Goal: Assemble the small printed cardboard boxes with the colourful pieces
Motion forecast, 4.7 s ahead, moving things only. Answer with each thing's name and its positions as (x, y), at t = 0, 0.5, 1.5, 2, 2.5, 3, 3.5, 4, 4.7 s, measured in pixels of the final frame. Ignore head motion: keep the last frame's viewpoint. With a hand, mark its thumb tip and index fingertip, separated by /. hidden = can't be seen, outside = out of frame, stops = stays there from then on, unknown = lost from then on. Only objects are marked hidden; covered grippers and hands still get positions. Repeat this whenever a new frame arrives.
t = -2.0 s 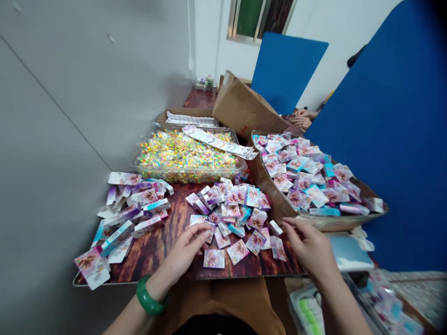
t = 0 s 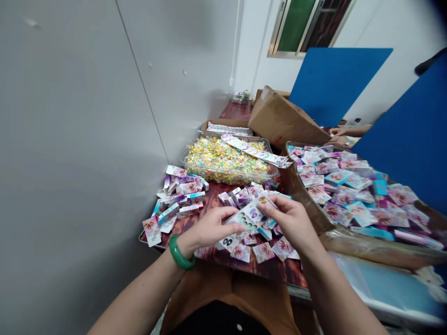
printed nail sticker strip: (245, 221) (253, 227) (231, 238) (244, 218) (249, 214) (249, 216) (250, 213) (263, 207) (254, 222)
left hand: (245, 229)/(248, 223) (239, 227)/(254, 217) (241, 214)/(247, 218) (247, 222)/(244, 228) (244, 220)/(242, 213) (247, 218)/(245, 213) (238, 167)/(238, 169) unknown
right hand: (259, 206)/(259, 209) (271, 211)/(268, 211) (248, 225)/(242, 210) (266, 199)/(270, 188) (258, 209)/(256, 207) (249, 221)/(245, 221) (250, 216)/(250, 224) (262, 211)/(260, 216) (249, 223)/(246, 226)

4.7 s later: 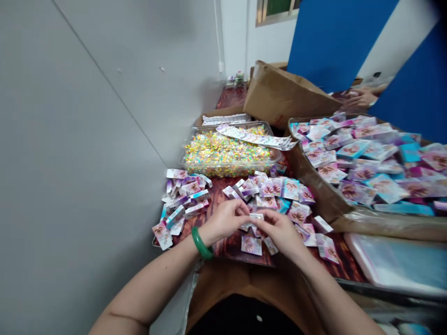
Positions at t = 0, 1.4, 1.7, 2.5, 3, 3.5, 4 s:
printed nail sticker strip: (256, 218) (260, 224) (259, 224) (257, 228) (257, 224) (251, 226) hidden
small colourful piece: (249, 219) (251, 224) (252, 226) (252, 232) (249, 224) (248, 226) (246, 227)
left hand: (252, 217)/(248, 217) (236, 229)/(238, 222) (234, 226)/(236, 220) (237, 226)/(241, 223) (235, 224)/(238, 219) (242, 233)/(243, 224) (244, 234)/(246, 224)

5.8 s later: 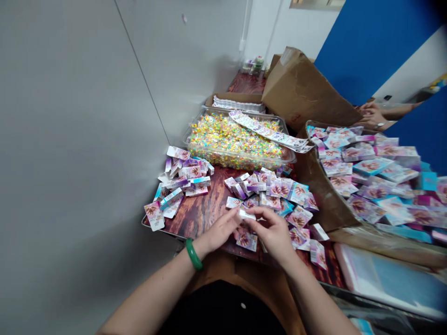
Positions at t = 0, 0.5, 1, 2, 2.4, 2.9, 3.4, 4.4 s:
small pink printed box: (245, 218) (240, 220) (239, 218) (243, 224) (250, 222) (252, 210) (255, 173) hidden
printed nail sticker strip: hidden hidden hidden hidden hidden (272, 124) (260, 120) (254, 168)
left hand: (245, 217)/(249, 219) (251, 232)/(251, 220) (252, 234)/(250, 219) (247, 238)/(253, 226) (250, 233)/(252, 225) (259, 223)/(256, 214) (238, 190)/(235, 183) (263, 171)/(264, 165)
right hand: (247, 219)/(246, 216) (249, 219)/(246, 219) (249, 221)/(241, 214) (247, 222)/(244, 216) (263, 225)/(261, 229) (260, 211)/(254, 207) (283, 138)/(284, 136) (274, 211)/(282, 183)

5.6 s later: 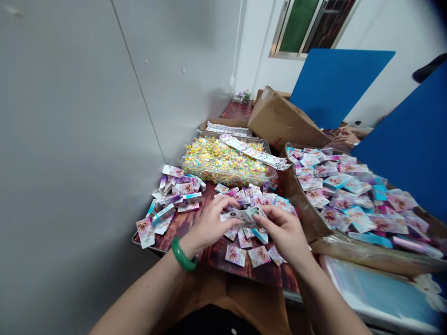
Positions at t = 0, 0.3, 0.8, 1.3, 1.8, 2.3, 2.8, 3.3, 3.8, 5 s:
printed nail sticker strip: (243, 217) (243, 208) (244, 211) (251, 197) (256, 205) (257, 207) (252, 218) (247, 229) (259, 217) (255, 223)
small colourful piece: hidden hidden hidden hidden hidden (238, 171) (241, 198) (244, 229) (251, 218) hidden
small blue printed box: (191, 196) (191, 196) (191, 196) (191, 196) (191, 196) (191, 196) (191, 196) (208, 200) (230, 205) (239, 233)
left hand: (243, 221)/(241, 210) (247, 213)/(242, 215) (246, 212)/(243, 211) (244, 192)/(243, 197) (219, 155)/(218, 154) (238, 174)/(238, 172) (242, 229)/(250, 224) (199, 195)/(204, 195) (222, 200)/(223, 197) (242, 243)/(243, 229)
right hand: (254, 216)/(252, 217) (255, 220)/(249, 211) (245, 213)/(248, 218) (251, 208)/(251, 212) (257, 214)/(256, 218) (254, 210)/(256, 217) (248, 219)/(246, 226) (248, 230)/(246, 233) (256, 221)/(250, 222) (250, 229)/(251, 226)

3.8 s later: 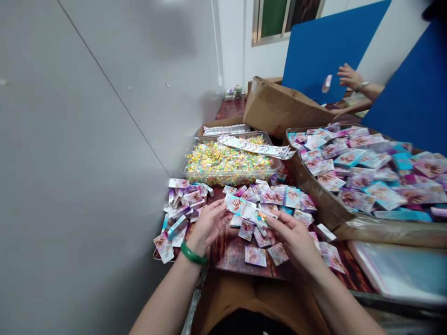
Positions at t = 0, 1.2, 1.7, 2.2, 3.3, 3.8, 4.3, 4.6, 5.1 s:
small blue printed box: (239, 207) (253, 234) (247, 223) (250, 224) (245, 225) (250, 226) (270, 251) stops
printed nail sticker strip: hidden hidden hidden hidden hidden (247, 149) (239, 143) (238, 143) (235, 166)
left hand: (228, 204)/(229, 200) (258, 244)/(256, 229) (244, 221)/(252, 219) (248, 222)/(250, 221) (239, 212)/(251, 222) (239, 213)/(246, 219) (239, 219)/(241, 222) (251, 232)/(254, 233) (231, 170)/(239, 170)
right hand: (266, 219)/(262, 221) (263, 228)/(264, 225) (253, 222)/(248, 204) (252, 223)/(251, 216) (252, 228)/(244, 224) (249, 226)/(242, 215) (261, 150)/(264, 144) (259, 156)/(262, 150) (240, 179)/(252, 164)

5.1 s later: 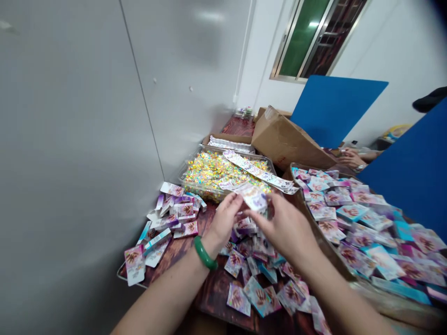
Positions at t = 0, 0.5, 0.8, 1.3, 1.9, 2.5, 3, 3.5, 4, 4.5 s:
printed nail sticker strip: (249, 195) (253, 272) (248, 274) (237, 250) (240, 266) (252, 257) (261, 250) (256, 260) (259, 276) (265, 269)
small colourful piece: hidden hidden hidden hidden hidden hidden hidden (249, 257) (254, 271) (262, 267)
small blue printed box: (157, 241) (157, 241) (157, 241) (157, 241) (157, 241) (157, 241) (157, 241) (157, 241) (187, 254) (231, 273)
left hand: (241, 196)/(247, 197) (249, 255)/(255, 249) (245, 262)/(242, 263) (242, 254)/(236, 242) (222, 193)/(220, 197) (222, 169)/(221, 164) (236, 180)/(234, 185) (254, 260)/(248, 255) (170, 236)/(169, 228) (219, 281)/(227, 284)
right hand: (249, 208)/(262, 194) (260, 256)/(261, 246) (270, 234)/(271, 228) (256, 247)/(251, 248) (248, 266)/(239, 265) unknown

